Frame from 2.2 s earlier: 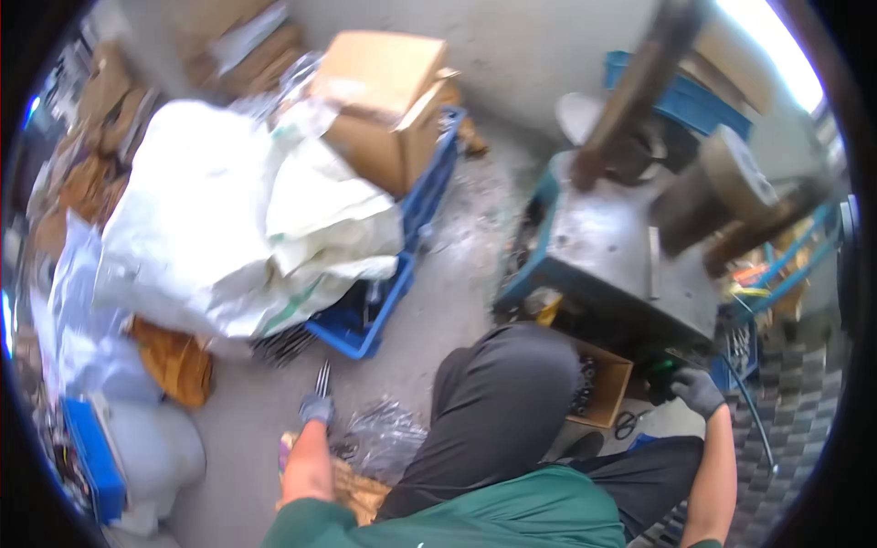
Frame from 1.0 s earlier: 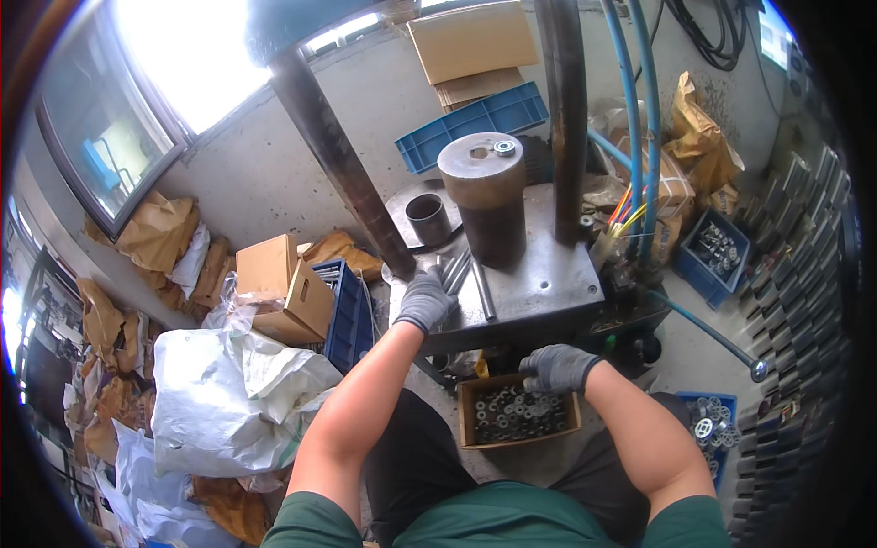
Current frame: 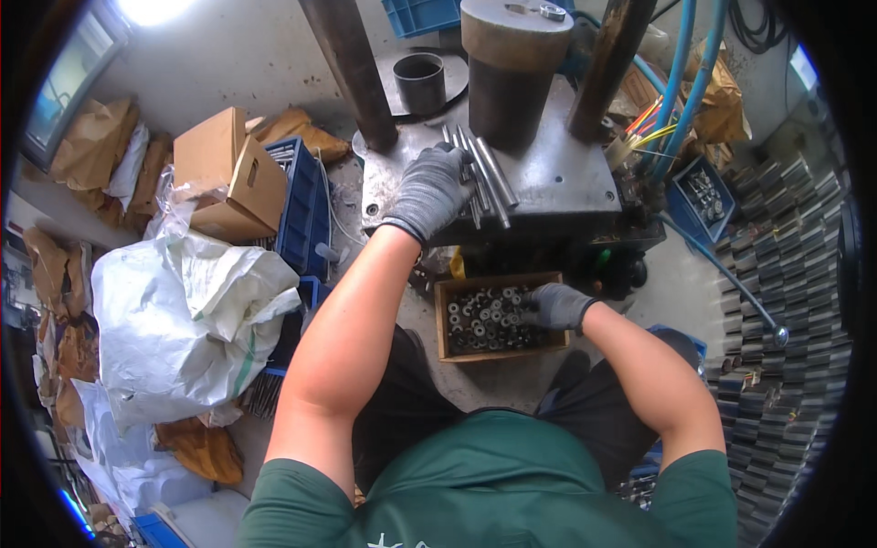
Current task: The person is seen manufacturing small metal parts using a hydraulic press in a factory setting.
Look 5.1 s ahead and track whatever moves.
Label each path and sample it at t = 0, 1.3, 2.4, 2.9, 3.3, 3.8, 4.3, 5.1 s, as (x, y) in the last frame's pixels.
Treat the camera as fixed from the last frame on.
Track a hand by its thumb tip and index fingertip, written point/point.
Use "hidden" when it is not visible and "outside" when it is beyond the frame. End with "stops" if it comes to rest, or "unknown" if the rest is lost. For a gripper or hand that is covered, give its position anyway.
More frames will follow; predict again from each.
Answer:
steel shaft: hidden hidden (426, 147) (411, 135) (425, 131) (467, 133) (565, 214) (565, 209)
small steel collar: hidden hidden (564, 187) (567, 182) (570, 178) (577, 178) (585, 166) (574, 191)
left hand: (470, 182)/(465, 162) (457, 202)/(465, 186) (426, 139)/(419, 132) (435, 143)/(413, 111) (444, 148)/(439, 141) (483, 175)/(473, 167) (552, 265)/(545, 250) (549, 263)/(544, 246)
right hand: (522, 321)/(523, 307) (510, 339)/(510, 332) (559, 189)/(556, 176) (560, 183)/(555, 172) (574, 184)/(570, 170) (580, 177)/(577, 164) (593, 176)/(584, 159) (585, 180)/(568, 177)

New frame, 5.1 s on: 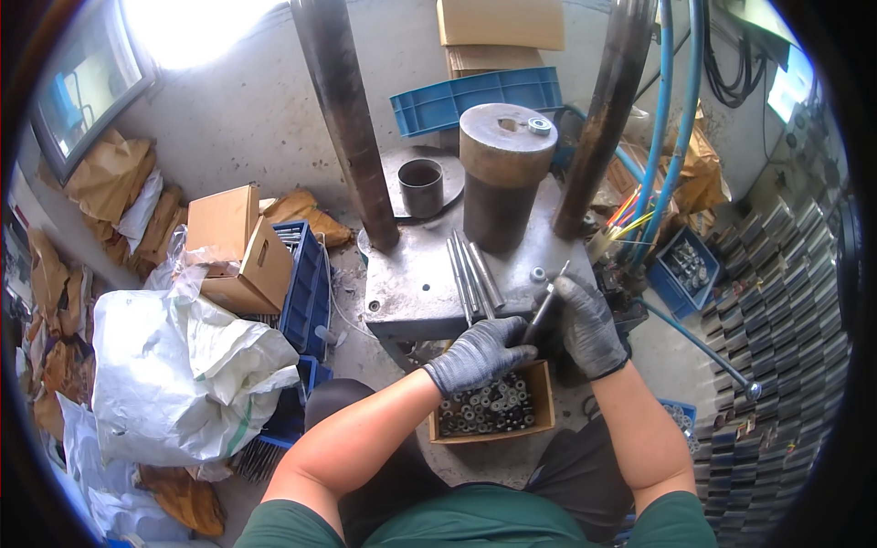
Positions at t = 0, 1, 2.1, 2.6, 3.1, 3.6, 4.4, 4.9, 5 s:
steel shaft: (545, 304) (545, 307) (659, 480) (678, 452) (663, 424) (663, 425) (664, 429) (670, 442) (702, 470)
small steel collar: (554, 288) (532, 314) (633, 462) (659, 433) hidden hidden (654, 423) (659, 441) (695, 465)
left hand: (531, 352)/(527, 337) (523, 345)/(517, 323) (425, 257)/(419, 245) (415, 253)/(411, 242) (417, 256)/(414, 245) (424, 258)/(418, 248) (423, 260)/(417, 250) (428, 258)/(423, 247) (458, 258)/(453, 248)
right hand: (563, 278)/(548, 275) (531, 309)/(517, 306) (679, 477)/(670, 477) (691, 448)/(684, 445) (650, 417)/(653, 414) (647, 424)/(651, 413) (648, 424)/(660, 412) (654, 429)/(661, 414) (689, 452)/(696, 440)

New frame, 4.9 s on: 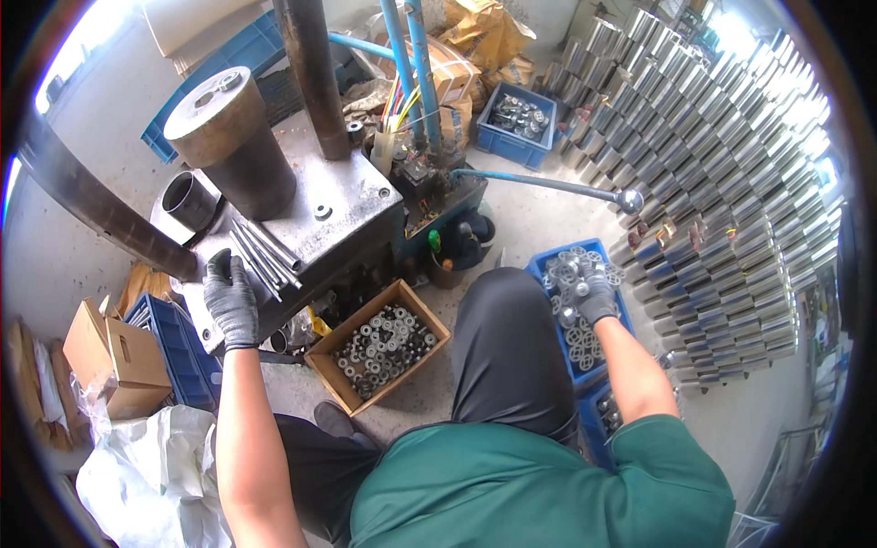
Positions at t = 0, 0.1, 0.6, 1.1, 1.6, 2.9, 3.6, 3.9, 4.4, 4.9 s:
steel shaft: (593, 284) (645, 294) (633, 313) (357, 289) (353, 285) (172, 66) (183, 48) (195, 39) (199, 30) (199, 26)
small steel collar: (581, 288) (635, 293) (567, 313) (364, 294) (349, 282) (184, 84) (191, 64) (200, 56) (205, 49) (205, 46)
blue press lever with ball knob: (547, 182) (547, 182) (547, 182) (547, 182) (547, 182) (547, 182) (547, 182) (530, 184) (525, 214) (529, 215)
left hand: (233, 258)/(227, 251) (258, 241)/(252, 234) (328, 291)/(320, 267) (392, 303)/(400, 300) (377, 285)/(384, 289) (203, 85)/(202, 85) (211, 77)/(199, 80) (221, 68)/(210, 74) (220, 64)/(213, 72) (221, 59)/(213, 70)
right hand: (568, 280)/(566, 263) (619, 284)/(620, 270) (576, 297)/(568, 245) (430, 275)/(430, 256) (419, 261)/(423, 258) (388, 308)/(383, 299) (446, 291)/(432, 272) (564, 210)/(559, 190) (571, 282)/(578, 271) (572, 276)/(578, 266)

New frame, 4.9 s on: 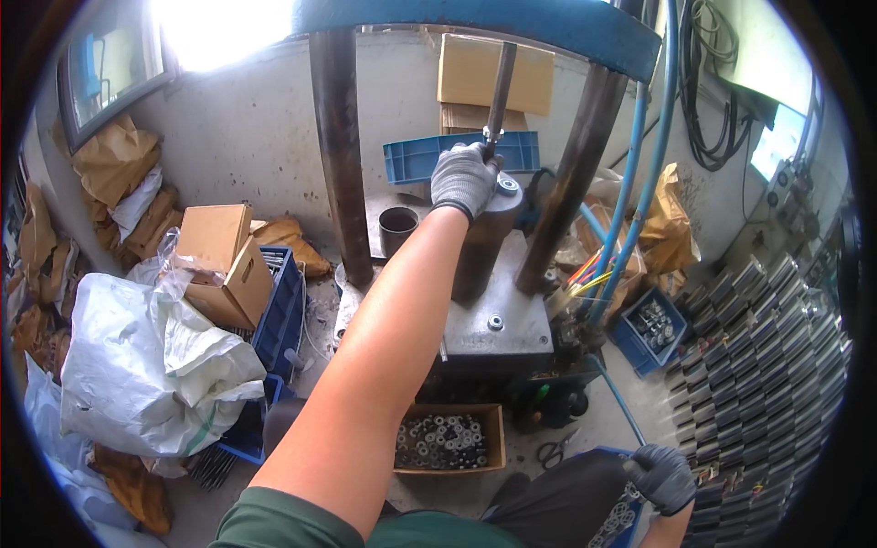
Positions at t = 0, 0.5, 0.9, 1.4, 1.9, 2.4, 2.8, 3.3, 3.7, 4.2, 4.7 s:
small steel collar: (491, 134) (488, 138) (487, 141) hidden hidden hidden hidden hidden hidden hidden (486, 152)
blue press lever with ball knob: (625, 411) (624, 406) (630, 392) (655, 334) (626, 411) (626, 403) (628, 398) (629, 397) (629, 396) (650, 335) (652, 329)
left hand: (498, 157)/(484, 156) (497, 159)/(482, 157) (497, 158)/(480, 150) (492, 143)/(477, 133) (489, 132)/(493, 131) (483, 137)/(489, 135) (480, 142)/(492, 138) (478, 144)/(491, 141) (479, 144)/(492, 142) (480, 143)/(494, 139) (475, 133)/(480, 130)
right hand: (626, 468)/(634, 463) (630, 462)/(641, 457) (653, 429)/(656, 423) (714, 267)/(713, 259) (623, 485)/(632, 479) (634, 464)/(637, 457) (641, 456)/(642, 446) (647, 453)/(645, 440) (651, 450)/(648, 439) (701, 260)/(704, 255) (698, 261)/(697, 254)

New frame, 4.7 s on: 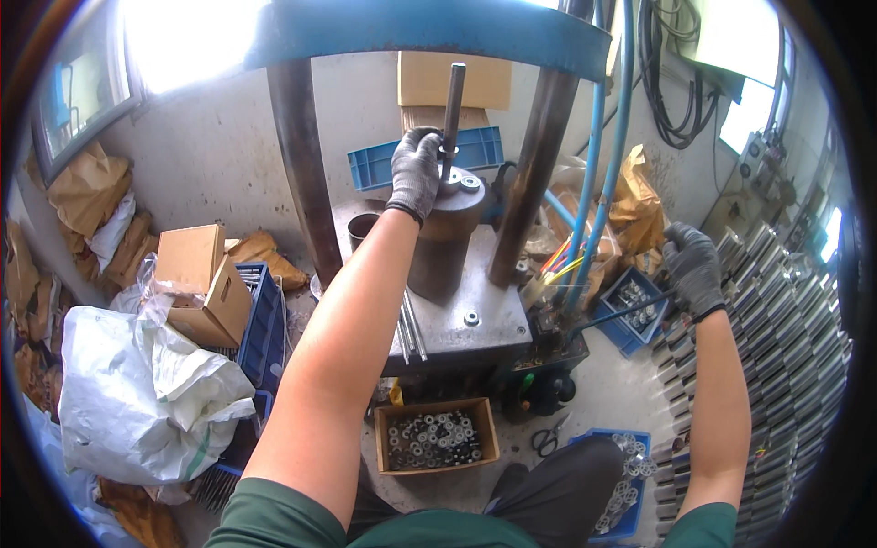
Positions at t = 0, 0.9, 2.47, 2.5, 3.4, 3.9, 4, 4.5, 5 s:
steel shaft: (451, 127) (448, 131) (422, 135) (413, 136) (418, 127) (438, 121) (435, 120) (466, 113) (472, 115)
small steel collar: (447, 152) hidden (454, 169) (453, 167) (454, 164) hidden hidden hidden hidden
blue press lever with ball knob: (629, 310) (637, 374) (637, 374) (637, 374) (637, 374) (633, 364) (636, 345) (627, 314) (626, 362)
left hand: (435, 134)/(440, 130) (454, 144)/(449, 145) (451, 144)/(442, 142) (446, 141)/(437, 138) (444, 130)/(440, 136) (463, 125)/(454, 133) (459, 125)/(449, 133) (484, 123)/(472, 128) (485, 121)/(472, 127)
right hand: (669, 238)/(667, 232) (594, 410)/(599, 389) (461, 185)/(466, 179) (459, 185)/(465, 180) (550, 337)/(549, 319) (656, 371)/(653, 364) (659, 321)/(667, 307) (657, 249)/(661, 232) (661, 372)/(660, 362)

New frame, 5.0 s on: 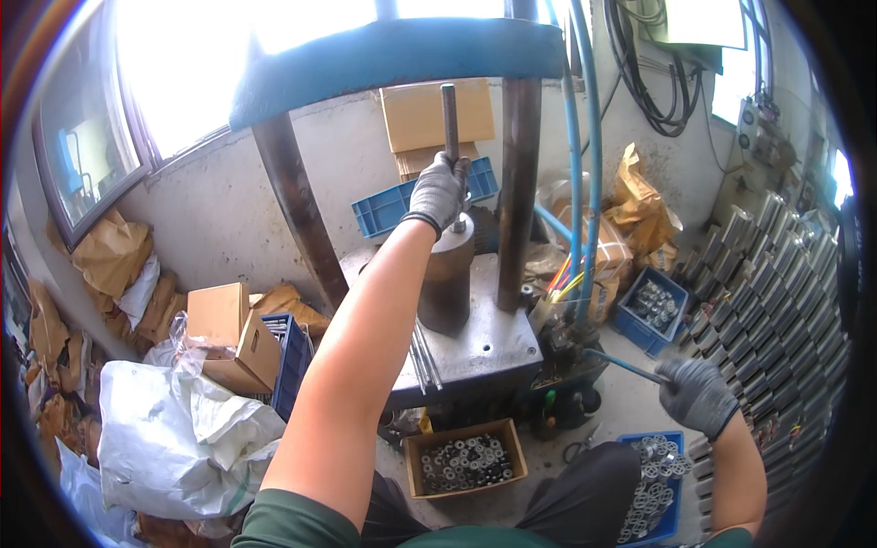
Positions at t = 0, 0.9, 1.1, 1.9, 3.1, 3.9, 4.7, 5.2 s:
blue press lever with ball knob: (632, 369) (620, 394) (622, 394) (636, 328) (623, 384) stops
right hand: (670, 373)/(669, 362) (631, 463)/(641, 457) (630, 462)/(643, 458) (664, 257)/(672, 222) (642, 442)/(640, 428) (643, 447)/(639, 438) (641, 450)/(639, 438) (645, 439)/(640, 427)

